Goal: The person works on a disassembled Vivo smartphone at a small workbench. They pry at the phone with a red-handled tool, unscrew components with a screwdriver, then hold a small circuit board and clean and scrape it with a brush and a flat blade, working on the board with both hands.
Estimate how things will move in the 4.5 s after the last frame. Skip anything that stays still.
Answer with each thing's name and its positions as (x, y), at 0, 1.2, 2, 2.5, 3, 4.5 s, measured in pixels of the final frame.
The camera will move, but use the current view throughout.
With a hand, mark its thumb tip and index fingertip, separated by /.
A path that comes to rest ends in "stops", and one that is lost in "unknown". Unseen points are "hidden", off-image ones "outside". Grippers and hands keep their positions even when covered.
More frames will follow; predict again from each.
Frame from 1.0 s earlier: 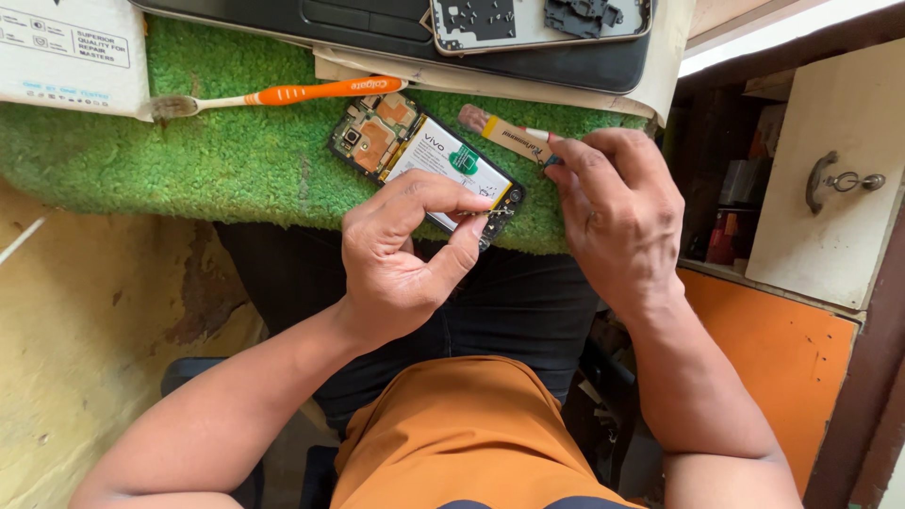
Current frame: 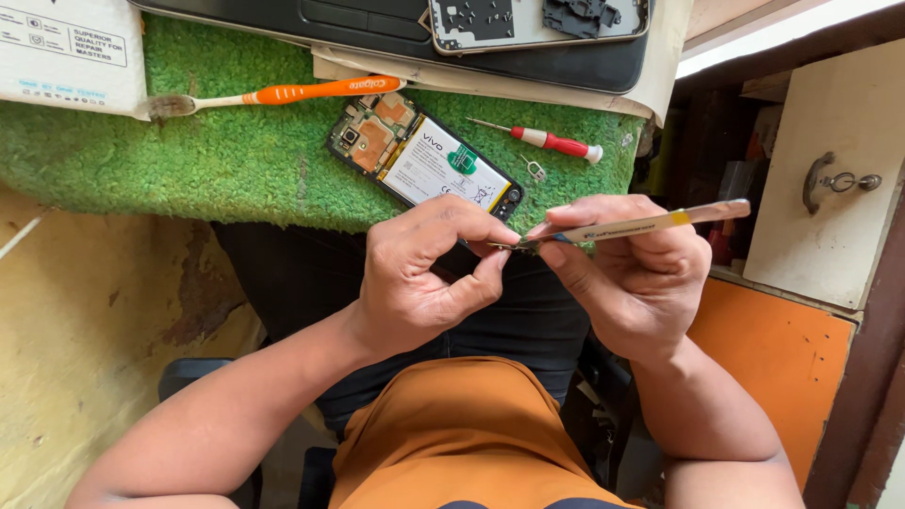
flat metal blade tool with yellow band: (643, 223) (636, 285) (625, 308) (627, 306) (644, 260) (640, 330)
small circuit board: (509, 246) (509, 258) (509, 261) (512, 262) (513, 264) (514, 276)
left hand: (499, 258)/(501, 239) (505, 267)/(505, 249) (505, 270)/(504, 252) (504, 273)/(502, 252) (504, 275)/(506, 253) (505, 285)/(515, 261)
right hand: (552, 253)/(568, 224) (544, 254)/(564, 238) (542, 262)/(560, 246) (546, 260)/(563, 250) (544, 261)/(564, 244) (553, 278)/(569, 264)

